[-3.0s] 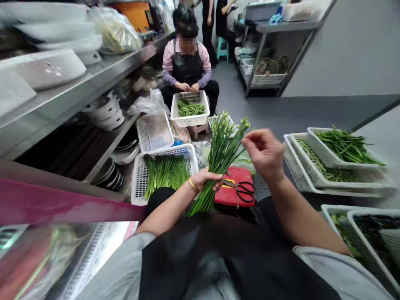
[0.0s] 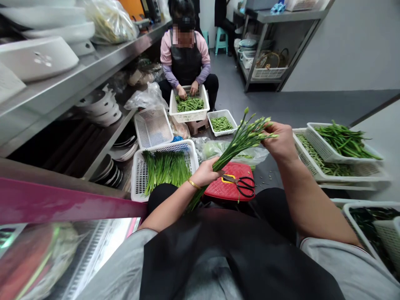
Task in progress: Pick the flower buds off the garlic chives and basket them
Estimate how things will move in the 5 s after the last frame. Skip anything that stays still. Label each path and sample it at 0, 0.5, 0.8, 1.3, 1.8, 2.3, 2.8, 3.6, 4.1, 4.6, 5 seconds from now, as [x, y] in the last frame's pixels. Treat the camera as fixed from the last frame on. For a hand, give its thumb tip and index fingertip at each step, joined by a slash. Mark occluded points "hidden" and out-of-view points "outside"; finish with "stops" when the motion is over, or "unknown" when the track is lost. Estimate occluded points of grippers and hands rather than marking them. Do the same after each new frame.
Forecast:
bunch of garlic chives: [223, 162] [223, 160] [224, 160] [226, 164] [227, 164] [228, 168] stops
left hand: [223, 173]/[220, 170] [219, 171]/[221, 167] [219, 173]/[221, 168] [230, 182]/[227, 174] [230, 184]/[224, 177] [232, 188]/[229, 181] [233, 192]/[227, 184] [233, 192]/[234, 183] [232, 190]/[234, 182] [231, 190]/[232, 182] [229, 191]/[234, 179]
right hand: [251, 129]/[255, 134] [244, 151]/[245, 153] [240, 157]/[239, 153] [266, 139]/[266, 136] [246, 153]/[249, 154] [240, 156]/[241, 149] [240, 155]/[245, 141] [241, 156]/[239, 135] [243, 155]/[242, 133] [241, 155]/[240, 136] [263, 140]/[265, 123]

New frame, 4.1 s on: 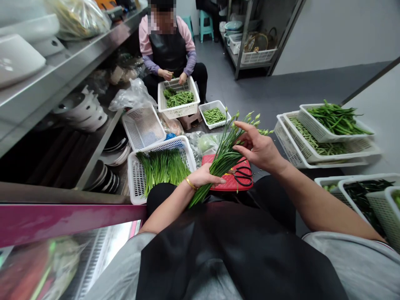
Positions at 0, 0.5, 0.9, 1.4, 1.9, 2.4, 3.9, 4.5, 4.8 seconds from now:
right hand: [235, 146]/[232, 123] [233, 147]/[230, 126] [253, 128]/[254, 109] [242, 148]/[241, 150] [236, 149]/[240, 150] [263, 123]/[265, 124] [242, 154]/[244, 154] [238, 157]/[237, 157] [241, 157]/[240, 158]

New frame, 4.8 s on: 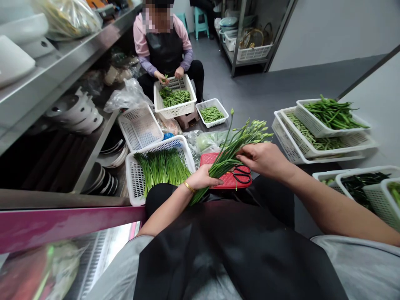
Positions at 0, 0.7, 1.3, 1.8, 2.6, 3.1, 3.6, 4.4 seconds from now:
bunch of garlic chives: [223, 163] [222, 162] [224, 164] [222, 164] [221, 169] [218, 169] [217, 163] [195, 137]
left hand: [225, 185]/[227, 175] [226, 186]/[226, 177] [224, 187]/[228, 174] [223, 186]/[226, 174] [227, 190]/[218, 185] [226, 189]/[227, 180] [225, 181]/[223, 175] [197, 144]/[198, 139]
right hand: [238, 155]/[237, 156] [235, 156]/[234, 158] [256, 137]/[254, 133] [254, 136]/[251, 138] [229, 142]/[227, 144] [222, 137]/[224, 143] [265, 95]/[253, 110] [236, 174]/[238, 172]

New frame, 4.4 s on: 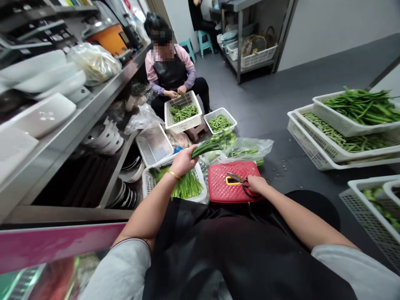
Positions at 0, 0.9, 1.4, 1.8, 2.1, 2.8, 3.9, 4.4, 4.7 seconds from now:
bunch of garlic chives: [197, 152] [226, 177] [222, 175] [225, 181] [220, 185] [207, 182] [207, 178] [216, 177] [212, 176]
black-handled scissors: [244, 182] [275, 184] [271, 188] [267, 184] [266, 186] [266, 185] [243, 184] stops
left hand: [199, 159]/[200, 154] [238, 189]/[232, 186] [233, 185]/[225, 183] [234, 197]/[234, 192] [228, 199]/[222, 195] [221, 188]/[225, 181] [222, 180]/[212, 184] [235, 178]/[222, 179] [232, 179]/[220, 180]
right hand: [248, 186]/[250, 183] [265, 185]/[261, 183] [267, 195]/[267, 196] [257, 184]/[259, 186] [256, 188]/[262, 194] [256, 187]/[264, 197] [240, 158]/[241, 166] [233, 155]/[234, 147] [242, 161]/[243, 165]

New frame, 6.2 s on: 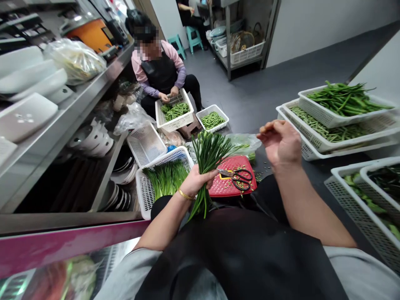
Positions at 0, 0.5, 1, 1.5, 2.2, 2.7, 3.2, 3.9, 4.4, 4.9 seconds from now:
bunch of garlic chives: [205, 172] [204, 173] [207, 173] [205, 174] [190, 167] [192, 168] [190, 170] [194, 176] [191, 178] [189, 182]
left hand: [221, 171]/[210, 182] [222, 172]/[211, 177] [224, 175]/[219, 173] [221, 173]/[221, 169] [198, 161]/[199, 159] [199, 163]/[201, 163] [198, 165]/[200, 164] [205, 169]/[206, 168] [199, 172]/[202, 172] [203, 178]/[206, 177]
right hand: [267, 128]/[263, 132] [228, 160]/[234, 162] [239, 141]/[243, 145] [226, 150]/[227, 149] [244, 144]/[244, 150] [237, 150]/[239, 153] [223, 159]/[223, 161] [228, 155]/[228, 159] [232, 174]/[234, 172] [229, 170]/[230, 173]

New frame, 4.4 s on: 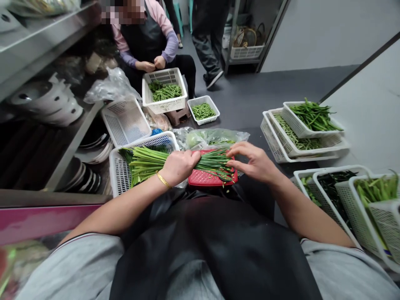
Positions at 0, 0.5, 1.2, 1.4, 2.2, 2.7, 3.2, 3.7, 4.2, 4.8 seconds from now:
bunch of garlic chives: [182, 163] [179, 167] [183, 169] [177, 172] [180, 175] [181, 176] [187, 178] [184, 177] [188, 178] [183, 175]
left hand: [191, 158]/[193, 158] [194, 164]/[196, 164] [193, 167]/[196, 163] [191, 169]/[194, 168] [189, 175]/[191, 172] [190, 176]/[193, 173] [192, 177]/[195, 173] [190, 177]/[192, 174] [191, 178]/[194, 174] [186, 175]/[189, 172]
right hand: [228, 162]/[229, 160] [222, 159]/[222, 162] [222, 165]/[219, 163] [219, 164]/[218, 165] [242, 159]/[237, 163] [225, 171]/[223, 175] [228, 160]/[231, 169] [228, 172]/[228, 173] [227, 158]/[231, 163] [228, 171]/[230, 174]

